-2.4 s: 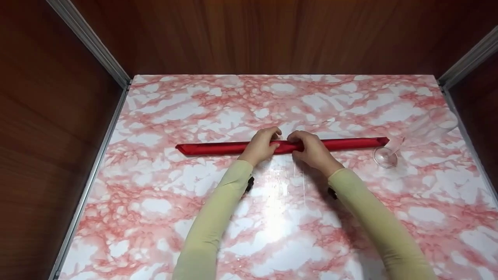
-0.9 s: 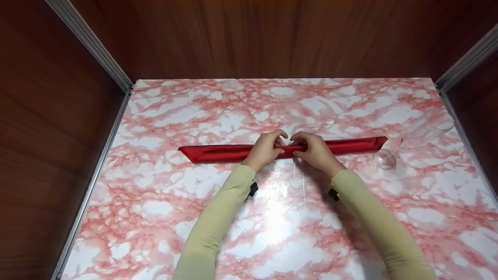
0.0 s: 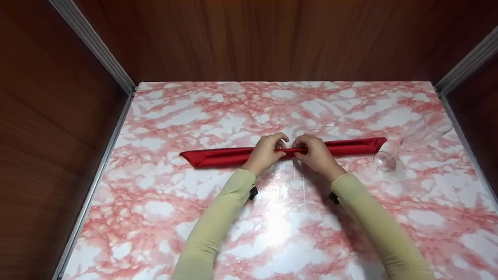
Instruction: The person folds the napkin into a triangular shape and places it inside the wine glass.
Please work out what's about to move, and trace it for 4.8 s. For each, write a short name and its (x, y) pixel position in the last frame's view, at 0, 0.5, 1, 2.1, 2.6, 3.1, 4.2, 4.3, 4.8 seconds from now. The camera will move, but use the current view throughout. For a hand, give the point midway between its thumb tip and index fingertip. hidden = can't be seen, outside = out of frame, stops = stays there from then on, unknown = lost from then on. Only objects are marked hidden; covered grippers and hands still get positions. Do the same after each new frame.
red satin napkin: (288, 153) (289, 147) (291, 139) (294, 129) (296, 125) (298, 122) (298, 135) (297, 135) (293, 137)
left hand: (290, 144) (289, 136) (286, 129) (293, 123) (302, 112) (302, 98) (308, 105) (307, 105) (305, 101)
right hand: (297, 149) (299, 141) (301, 133) (306, 121) (313, 111) (315, 106) stops

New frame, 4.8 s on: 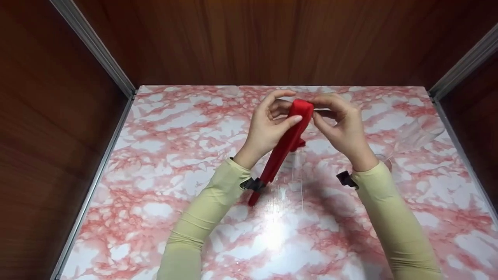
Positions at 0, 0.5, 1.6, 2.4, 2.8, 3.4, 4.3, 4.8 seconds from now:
left hand: (302, 103) (301, 94) (301, 106) (301, 106) (300, 114) (298, 116) (294, 116) (290, 122)
right hand: (314, 106) (309, 105) (315, 100) (315, 100) (314, 104) (313, 107) (305, 115) (311, 116)

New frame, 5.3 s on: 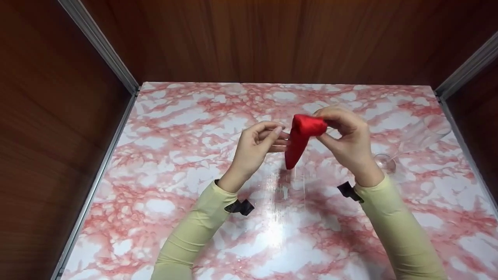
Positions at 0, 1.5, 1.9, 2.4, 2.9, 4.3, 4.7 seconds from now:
red satin napkin: (300, 135) (293, 144) (292, 137) (293, 134) (295, 123) (294, 132) (292, 132)
left hand: (287, 126) (290, 138) (290, 138) (291, 140) stops
right hand: (318, 121) (301, 156) (305, 157) (305, 142) (305, 137) (305, 141) (306, 143)

